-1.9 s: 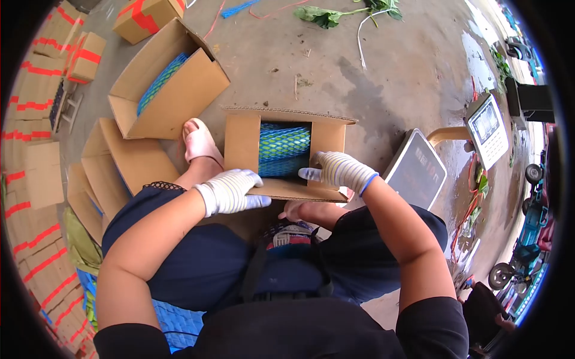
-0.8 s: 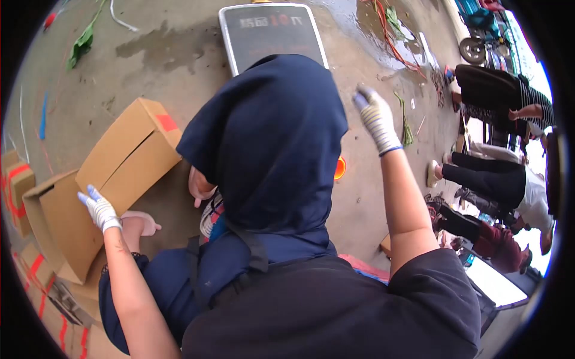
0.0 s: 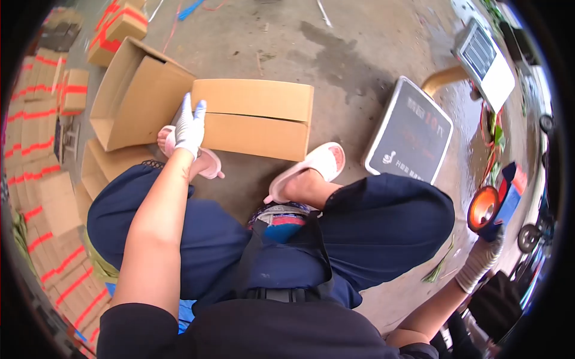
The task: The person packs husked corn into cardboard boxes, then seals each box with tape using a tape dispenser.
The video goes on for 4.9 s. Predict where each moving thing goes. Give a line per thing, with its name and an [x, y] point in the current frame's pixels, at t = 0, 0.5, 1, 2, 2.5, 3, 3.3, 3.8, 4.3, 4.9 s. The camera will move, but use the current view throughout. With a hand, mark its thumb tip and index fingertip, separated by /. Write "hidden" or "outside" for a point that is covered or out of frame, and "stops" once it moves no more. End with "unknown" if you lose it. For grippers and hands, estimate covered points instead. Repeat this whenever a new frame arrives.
cardboard box of netted corn: [252, 117] [220, 118] [217, 122] [148, 123] [148, 123] [212, 113] [195, 104] [232, 95] [238, 90] [233, 90]
blue and orange tape dispenser with red tape: [497, 203] [199, 104] [170, 115] [191, 110] [194, 109] [196, 107] [210, 107] [319, 117] [302, 120] [292, 120]
left hand: [204, 109]/[192, 98] [209, 104]/[203, 102] [215, 108]/[214, 102] [178, 101]/[190, 99] [163, 105]/[169, 110] [208, 107]/[211, 112] [195, 82]/[213, 89] [230, 81]/[219, 62] [260, 86]/[258, 72] [250, 85]/[247, 70]
right hand: [493, 226]/[489, 215] [234, 99]/[231, 84] [216, 128]/[191, 94] [233, 130]/[211, 89] [237, 127]/[215, 98] [231, 123]/[210, 97] [233, 125]/[216, 99] [350, 141]/[322, 113] [326, 135]/[300, 115] [304, 130]/[296, 119]

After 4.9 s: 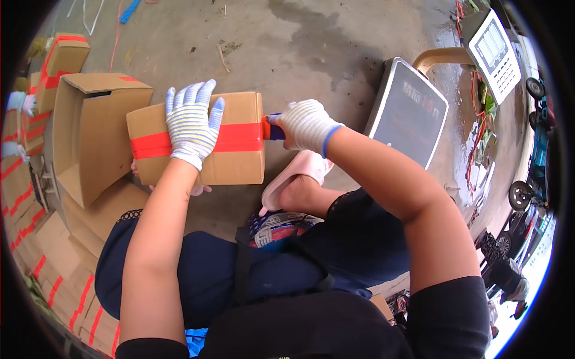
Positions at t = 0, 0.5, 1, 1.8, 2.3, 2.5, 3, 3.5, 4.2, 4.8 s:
cardboard box of netted corn: [198, 139] [230, 133] [266, 176] [237, 145] [237, 145] [227, 124] [213, 92] [203, 65] [242, 107] [151, 15]
blue and orange tape dispenser with red tape: [275, 128] [309, 72] [340, 207] [292, 200] [288, 167] [224, 105] [284, 165] [238, 103] [351, 77] outside
left hand: [217, 101]/[210, 81] [186, 152]/[170, 155] [285, 158]/[279, 149] [235, 98]/[225, 104] [221, 98]/[214, 87] [237, 162]/[206, 112] [179, 98]/[160, 69] [162, 59]/[149, 51] [250, 171]/[254, 142] [103, 145]/[98, 137]
right hand: [291, 141]/[280, 126] [306, 85]/[311, 51] [346, 232]/[366, 194] [299, 241]/[301, 185] [294, 202]/[298, 148] [226, 131]/[235, 82] [287, 198]/[293, 154] [239, 117]/[244, 90] [380, 75]/[362, 70] outside

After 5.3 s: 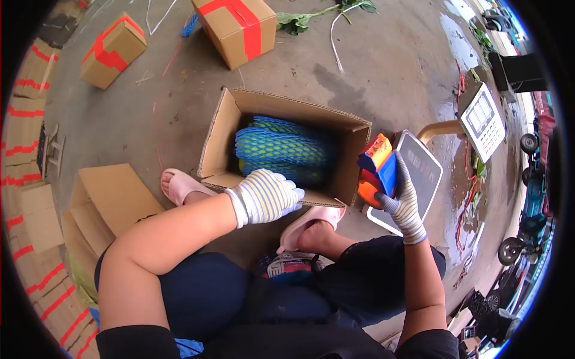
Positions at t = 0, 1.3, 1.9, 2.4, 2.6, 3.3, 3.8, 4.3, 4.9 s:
cardboard box of netted corn: [283, 148] [295, 157] [286, 148] [286, 148] [286, 148] [297, 154] [307, 156] [253, 136] [246, 142]
blue and orange tape dispenser with red tape: [377, 171] [299, 152] [303, 162] [307, 166] [294, 158] [294, 149] [376, 194] [318, 172] [319, 172]
left hand: [292, 200]/[290, 191] [273, 123]/[253, 99] [276, 138]/[291, 147] [263, 139]/[290, 143] [271, 131]/[279, 137] [262, 115]/[256, 119] [279, 112]/[267, 91] [294, 129]/[299, 105] [193, 111]/[181, 108]
right hand: [377, 195]/[392, 151] [315, 176]/[315, 126] [314, 189]/[312, 149] [315, 192]/[316, 154] [308, 190]/[303, 147] [309, 176]/[297, 138] [383, 213]/[376, 183] [328, 185]/[325, 162] [317, 166]/[322, 147]

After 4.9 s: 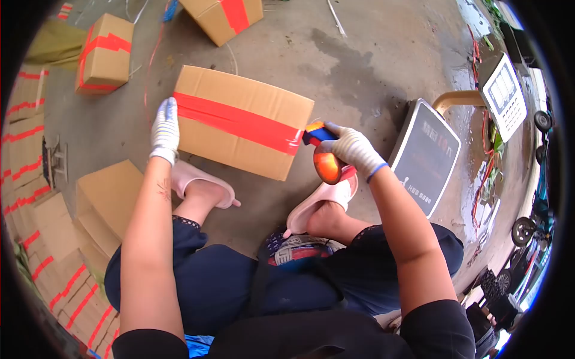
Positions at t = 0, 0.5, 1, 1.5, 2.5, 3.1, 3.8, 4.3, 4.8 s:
cardboard box of netted corn: [241, 123] [293, 128] [310, 151] [310, 151] [268, 109] [246, 73] [257, 87] [141, 57] [141, 57]
cardboard box of netted corn: [110, 197] [110, 197] [110, 197] [110, 197] [110, 197] [110, 197] [110, 197] [110, 197] [107, 210]
blue and orange tape dispenser with red tape: [323, 151] [384, 144] [345, 214] [358, 205] [313, 154] [310, 146] [413, 114] [302, 112] [298, 81]
left hand: [177, 100]/[167, 98] [269, 125]/[245, 101] [327, 172]/[343, 177] [265, 90]/[256, 95] [280, 158]/[242, 103] [198, 55]/[189, 47] [273, 159]/[283, 124] [151, 144]/[143, 110] [116, 207]/[103, 202]
right hand: [320, 145]/[326, 122] [381, 161]/[405, 113] [340, 241]/[357, 208] [357, 239]/[365, 189] [311, 181]/[314, 135] [308, 167]/[309, 135] [428, 116]/[408, 109] [316, 109]/[313, 95] [322, 74]/[308, 67]

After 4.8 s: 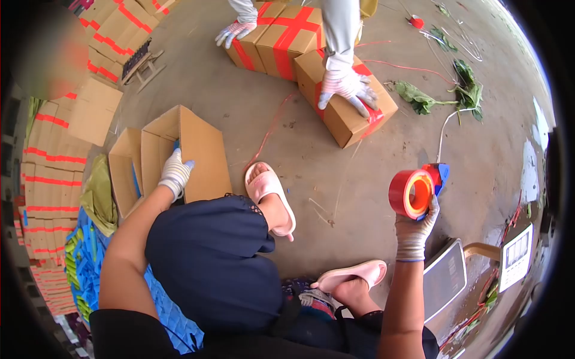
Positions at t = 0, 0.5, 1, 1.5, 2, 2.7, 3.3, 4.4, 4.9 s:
cardboard box of netted corn: [184, 154] [272, 158] [360, 236] [361, 223] [372, 220] [369, 210] [369, 210] [380, 220] [366, 195]
blue and orange tape dispenser with red tape: [418, 190] [447, 270] [399, 256] [432, 184] [386, 229] [383, 227] [378, 226] [409, 272] [388, 249]
left hand: [195, 160]/[185, 145] [270, 203]/[267, 194] [330, 195]/[320, 191] [333, 232]/[331, 207] [359, 182]/[351, 167] [371, 200]/[380, 203] [337, 148]/[331, 152] [374, 175]/[361, 156] [396, 217]/[410, 200]
right hand: [435, 196]/[426, 185] [455, 285]/[454, 264] [404, 278]/[417, 241] [425, 219]/[441, 180] [390, 254]/[400, 219] [377, 246]/[394, 218] [376, 249]/[386, 213] [406, 288]/[414, 260] [388, 268]/[393, 245]

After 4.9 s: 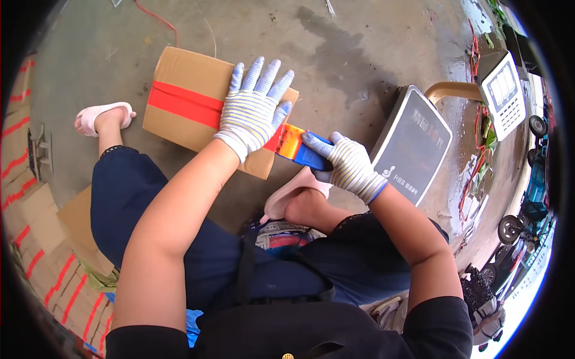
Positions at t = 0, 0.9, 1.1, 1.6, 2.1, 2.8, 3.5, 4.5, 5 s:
cardboard box of netted corn: [216, 109] [216, 107] [218, 111] [237, 118] [248, 168] [248, 168] [231, 148] [187, 69] [195, 66]
blue and orange tape dispenser with red tape: [304, 148] [297, 138] [298, 137] [345, 72] [289, 218] [274, 229] [223, 141] [258, 158] [238, 116]
left hand: [287, 104]/[292, 73] [285, 98]/[286, 68] [232, 77]/[219, 48] [194, 126]/[162, 94] [255, 202]/[255, 194] [191, 78]/[187, 81] [196, 112]/[190, 107] [159, 55]/[147, 48] [161, 50]/[149, 44]
right hand: [322, 169]/[305, 140] [312, 154]/[294, 130] [302, 149]/[303, 124] [336, 89]/[359, 42] [294, 241]/[299, 214] [279, 263]/[276, 217] [228, 181]/[233, 121] [255, 182]/[257, 138] [228, 117]/[238, 94]

